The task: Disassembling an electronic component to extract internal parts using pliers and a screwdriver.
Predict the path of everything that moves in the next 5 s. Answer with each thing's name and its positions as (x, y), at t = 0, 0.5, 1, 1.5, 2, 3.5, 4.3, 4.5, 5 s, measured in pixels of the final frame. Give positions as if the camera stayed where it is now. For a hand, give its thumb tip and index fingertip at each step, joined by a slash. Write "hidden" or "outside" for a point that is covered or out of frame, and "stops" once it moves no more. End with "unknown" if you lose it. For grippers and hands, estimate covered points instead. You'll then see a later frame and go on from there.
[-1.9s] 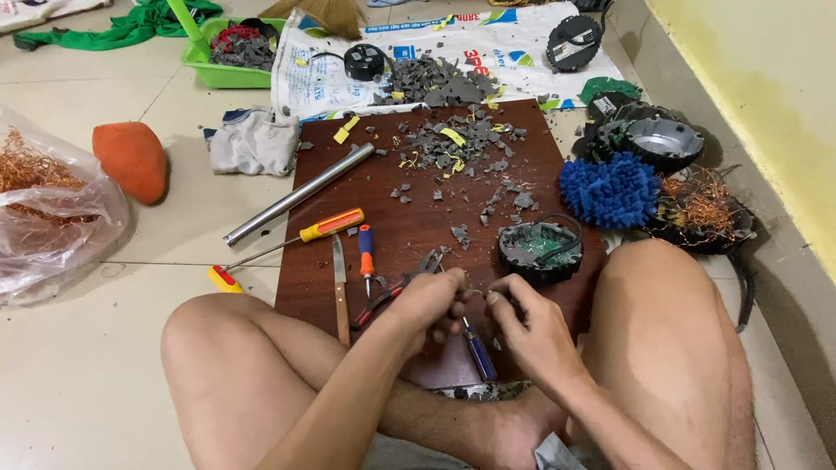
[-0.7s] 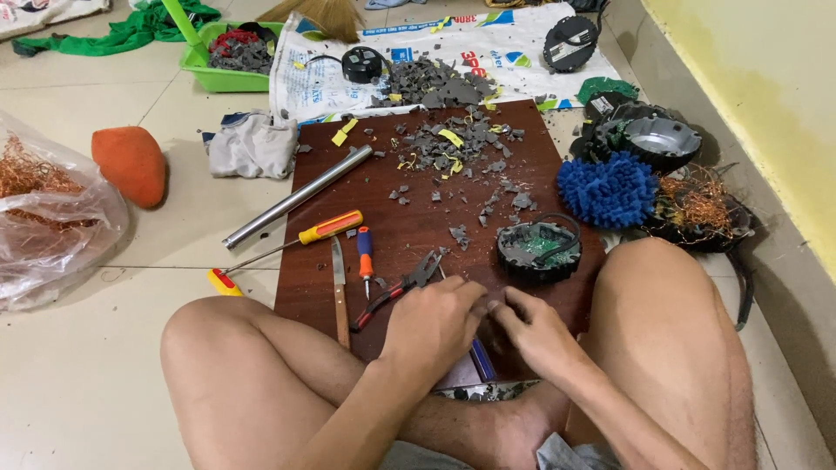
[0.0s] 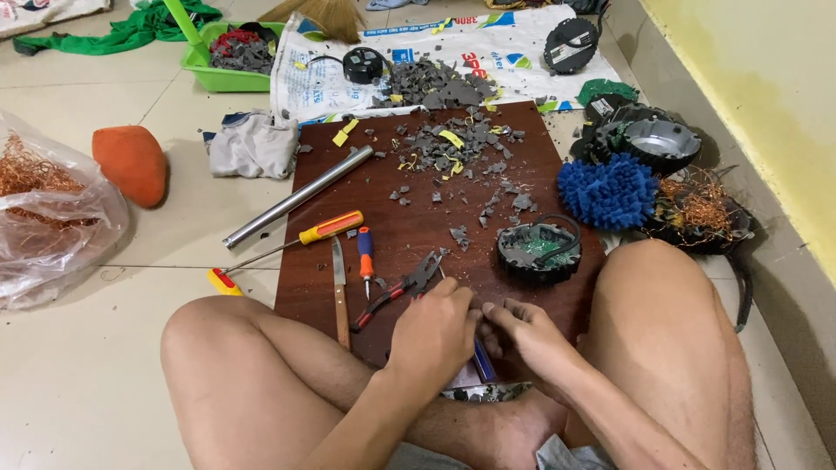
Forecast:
thin copper wire strand: hidden hidden (482, 308) hidden hidden (476, 301) (473, 292) stops
left hand: (475, 313)/(462, 318) (471, 315)/(461, 324) (479, 311)/(483, 319) (487, 307)/(481, 306) (481, 306)/(474, 307) (470, 292)/(477, 304) (459, 284)/(466, 297) stops
right hand: (482, 304)/(486, 323) (484, 316)/(485, 329) (490, 298)/(484, 304) (496, 294)/(495, 320) (489, 305)/(479, 308) (477, 302)/(476, 312) (486, 296)/(487, 306) (485, 298)/(484, 306) (496, 303)/(490, 310)

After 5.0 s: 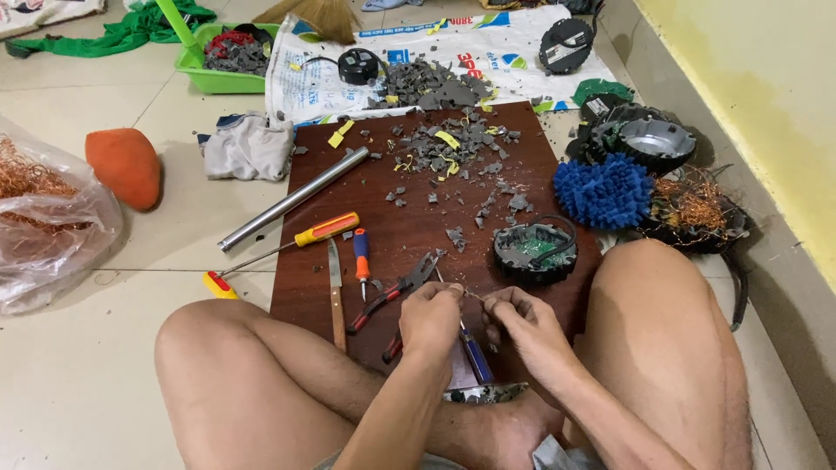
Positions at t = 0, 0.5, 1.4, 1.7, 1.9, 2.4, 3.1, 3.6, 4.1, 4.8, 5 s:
thin copper wire strand: (473, 295) (485, 306) (483, 312) (481, 310) (483, 304) (484, 306) (482, 309) (477, 326) (470, 318) (473, 293) (468, 295)
left hand: (455, 291)/(464, 296) (478, 317)/(484, 314) (469, 309)/(477, 322) (471, 309)/(483, 312) (475, 303)/(483, 309) (474, 310)/(478, 320) (480, 310)/(480, 310) (480, 321)/(483, 332) (449, 293)/(453, 299) (479, 300)/(483, 302) (477, 301)/(476, 309)
right hand: (491, 304)/(485, 312) (497, 303)/(482, 297) (496, 308)/(491, 321) (500, 308)/(487, 320) (494, 301)/(487, 312) (492, 301)/(486, 299) (483, 307)/(479, 309) (478, 313)/(479, 324) (490, 286)/(478, 315) (492, 302)/(482, 300) (491, 301)/(484, 300)

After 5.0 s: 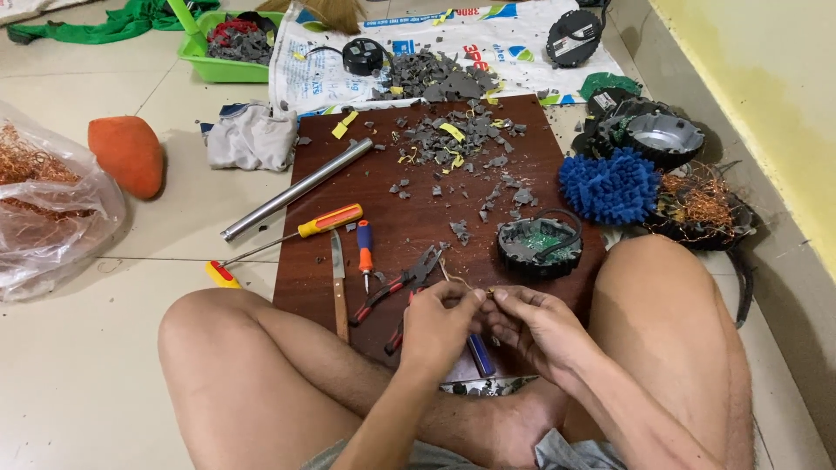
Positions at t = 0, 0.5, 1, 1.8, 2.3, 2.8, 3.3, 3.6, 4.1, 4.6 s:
thin copper wire strand: (473, 287) (485, 300) (476, 300) (473, 290) (479, 291) (475, 295) (477, 289) (483, 283) (483, 296) hidden
left hand: (482, 293)/(481, 301) (471, 309)/(483, 304) (466, 303)/(471, 308) (456, 286)/(462, 295) (462, 288)/(468, 299) (456, 292)/(460, 302) (454, 296)/(458, 297) (478, 302)/(481, 294) (480, 301)/(476, 300) (478, 303)/(484, 310)
right hand: (496, 294)/(488, 293) (492, 293)/(495, 304) (486, 302)/(481, 299) (485, 298)/(482, 309) (493, 295)/(493, 304) (482, 289)/(485, 328) (497, 292)/(493, 300) (489, 306)/(489, 315) stops

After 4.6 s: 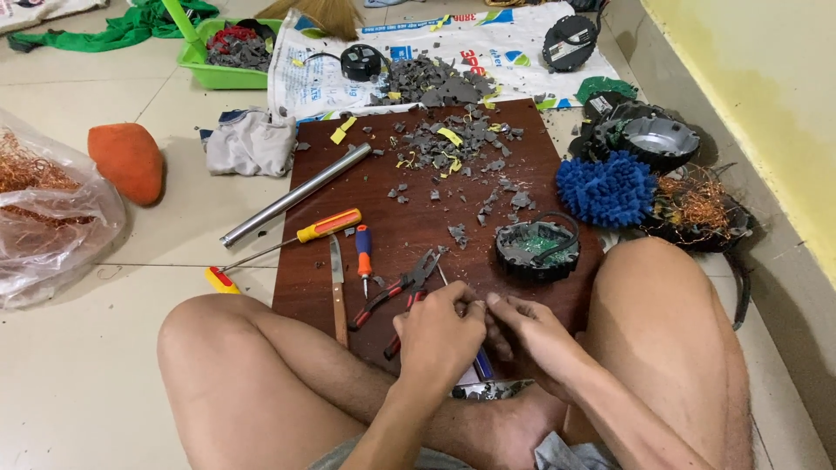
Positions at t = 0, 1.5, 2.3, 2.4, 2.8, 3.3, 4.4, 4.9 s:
left hand: (476, 306)/(483, 314) (459, 300)/(467, 309) (479, 302)/(476, 312) (480, 299)/(479, 310) (470, 298)/(478, 308) (477, 301)/(482, 315) (473, 300)/(479, 307) (470, 295)/(472, 297)
right hand: (486, 294)/(490, 321) (488, 299)/(493, 314) (491, 299)/(491, 323) (497, 291)/(489, 309) (491, 295)/(479, 310) (489, 293)/(503, 317) (504, 293)/(501, 310) (499, 291)/(486, 309)

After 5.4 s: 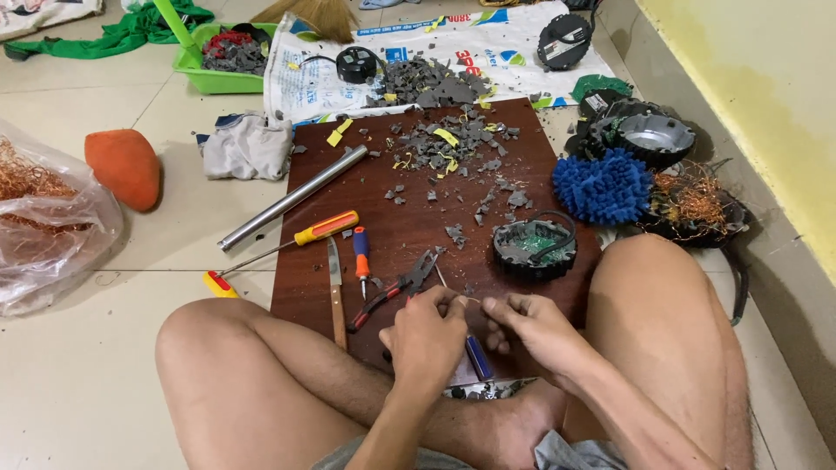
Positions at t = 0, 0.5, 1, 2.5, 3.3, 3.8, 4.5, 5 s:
thin copper wire strand: (474, 299) (478, 296) (470, 308) (430, 263) (477, 323) (483, 322) (495, 332) (496, 335)
left hand: (458, 301)/(466, 311) (458, 293)/(467, 300) (450, 299)/(454, 307) (418, 268)/(415, 271) (477, 292)/(479, 284) (482, 297)/(482, 292) (484, 310)/(488, 307) (484, 298)/(481, 312)
right hand: (483, 301)/(487, 322) (496, 298)/(488, 307) (481, 312)/(493, 329) (476, 314)/(460, 294) (499, 288)/(496, 270) (496, 292)/(494, 282) (489, 311)/(473, 324) (502, 300)/(497, 303)

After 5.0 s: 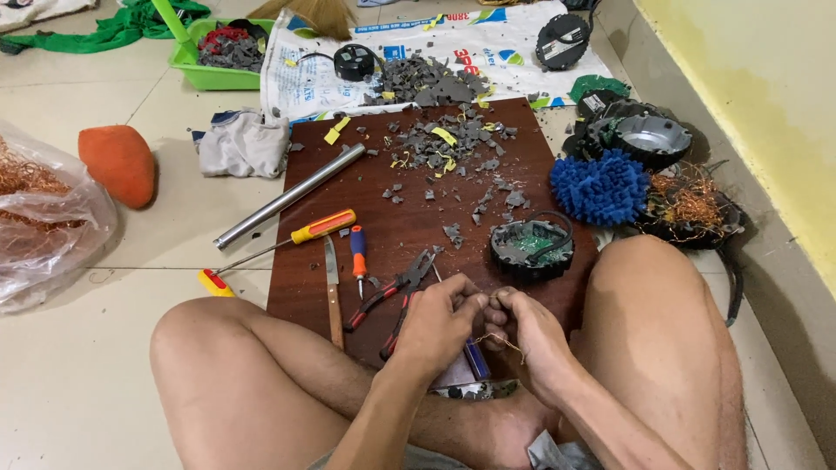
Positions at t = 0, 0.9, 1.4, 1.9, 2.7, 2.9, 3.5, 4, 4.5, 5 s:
thin copper wire strand: (494, 336) (472, 286) (490, 320) (506, 321) (508, 331) (509, 331) stops
red and black pliers: (401, 283) (401, 283) (406, 283) (441, 292) (459, 312) stops
left hand: (482, 298)/(479, 312) (484, 291)/(489, 317) (407, 324)/(384, 294) (433, 315)/(427, 304) (448, 331)/(437, 322) (448, 328)/(439, 325) (452, 331)/(442, 327) (449, 334)/(443, 335) stops
right hand: (500, 301)/(495, 303) (494, 289)/(496, 299) (498, 289)/(497, 298) (515, 277)/(502, 285) (516, 288)/(502, 300) (514, 288)/(506, 304) stops

